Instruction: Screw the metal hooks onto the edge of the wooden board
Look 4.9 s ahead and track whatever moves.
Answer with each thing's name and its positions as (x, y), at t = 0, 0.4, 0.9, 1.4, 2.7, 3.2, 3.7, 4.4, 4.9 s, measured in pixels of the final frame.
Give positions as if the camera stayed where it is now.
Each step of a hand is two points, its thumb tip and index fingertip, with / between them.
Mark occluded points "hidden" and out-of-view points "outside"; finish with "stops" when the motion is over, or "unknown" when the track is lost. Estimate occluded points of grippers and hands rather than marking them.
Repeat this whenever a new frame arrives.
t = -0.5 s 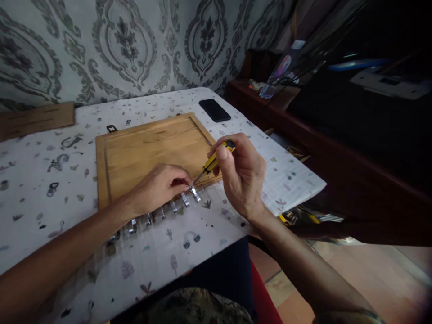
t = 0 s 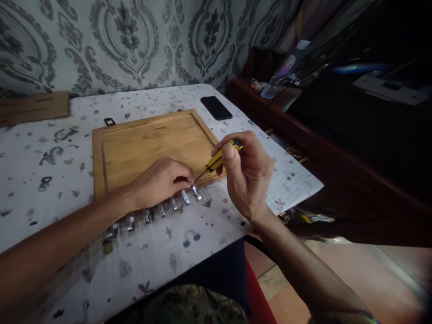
right hand: (221, 142)/(216, 151) (221, 142)/(216, 151) (220, 144)/(213, 151) (220, 146)/(212, 152) (218, 149)/(211, 156) (218, 151)/(212, 155) (219, 152)/(210, 156) stops

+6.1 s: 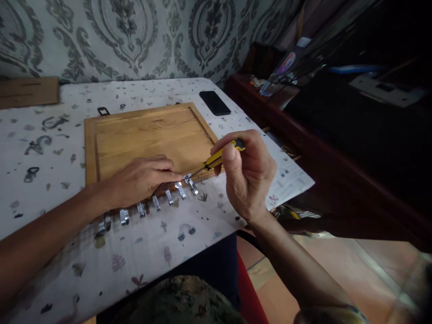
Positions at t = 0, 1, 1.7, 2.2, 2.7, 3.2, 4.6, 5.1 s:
yellow and black screwdriver: (214, 160) (211, 158) (212, 155) (231, 161) (230, 157) (219, 153) (203, 146) (204, 143)
right hand: (224, 145)/(214, 150) (222, 148)/(210, 152) (223, 142)/(213, 148) (243, 152)/(230, 151) (231, 146)/(227, 148) (216, 135)/(222, 148) (198, 134)/(200, 122) (209, 121)/(198, 111)

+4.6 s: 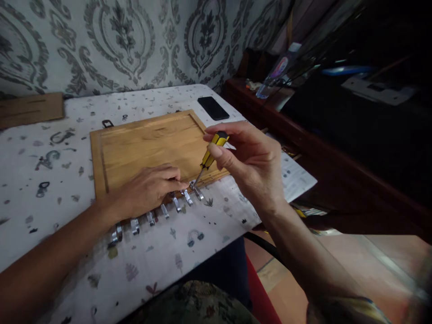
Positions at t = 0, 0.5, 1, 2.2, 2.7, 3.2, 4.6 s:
yellow and black screwdriver: (209, 157) (210, 155) (207, 156) (205, 162) (208, 165) (239, 204) (227, 162)
right hand: (204, 146)/(205, 134) (215, 136)/(202, 125) (209, 136)/(203, 132) (201, 152)/(199, 136) (204, 161)/(211, 144) (220, 165)/(218, 174) (234, 143)/(221, 145)

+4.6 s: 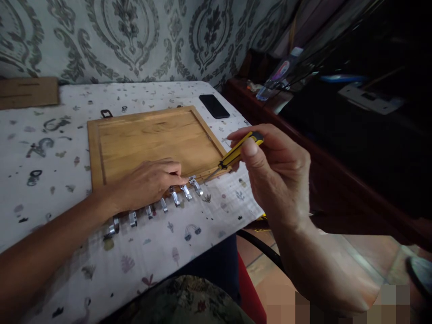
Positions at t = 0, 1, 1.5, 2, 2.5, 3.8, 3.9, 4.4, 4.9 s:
yellow and black screwdriver: (232, 157) (217, 158) (213, 156) (211, 156) (212, 158) (211, 157) (211, 157) (212, 160) (212, 161)
right hand: (241, 138)/(225, 140) (212, 137)/(225, 152) (210, 139)/(206, 139) (207, 137)/(203, 135) (208, 139)/(220, 143) (211, 148)/(210, 135) (212, 149)/(206, 133) (205, 159)/(219, 145) (199, 164)/(218, 151)

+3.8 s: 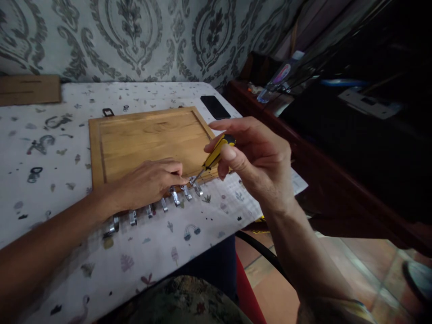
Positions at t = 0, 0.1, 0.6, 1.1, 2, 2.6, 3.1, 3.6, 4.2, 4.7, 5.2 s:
yellow and black screwdriver: (213, 157) (213, 157) (214, 160) (213, 161) (215, 160) (214, 159) (211, 160) (209, 157) (221, 205) (213, 204) (224, 195)
right hand: (213, 148)/(212, 135) (215, 149)/(208, 133) (207, 158)/(221, 145) (200, 164)/(220, 152) (216, 160)/(212, 146) (211, 164)/(206, 148) (196, 163)/(213, 155) (191, 165)/(209, 158) (207, 177)/(216, 193) (195, 189)/(204, 197) (205, 176)/(215, 191)

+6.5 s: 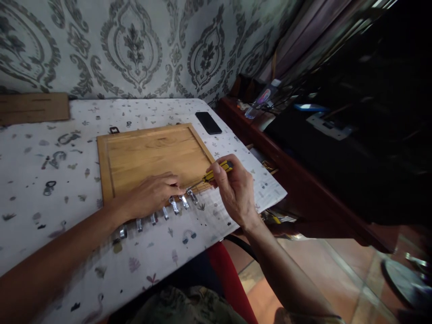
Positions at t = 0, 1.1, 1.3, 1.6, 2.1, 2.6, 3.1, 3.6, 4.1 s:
yellow and black screwdriver: (210, 176) (201, 174) (203, 176) (201, 177) (203, 175) (219, 173) (211, 177) (208, 178) (205, 178)
right hand: (210, 160)/(211, 170) (199, 166)/(198, 162) (203, 173)/(194, 160) (191, 175)/(199, 171) (196, 175)/(200, 168) (219, 166)/(222, 164) (211, 166)/(216, 166) (203, 168)/(215, 169) (205, 174)/(203, 164)

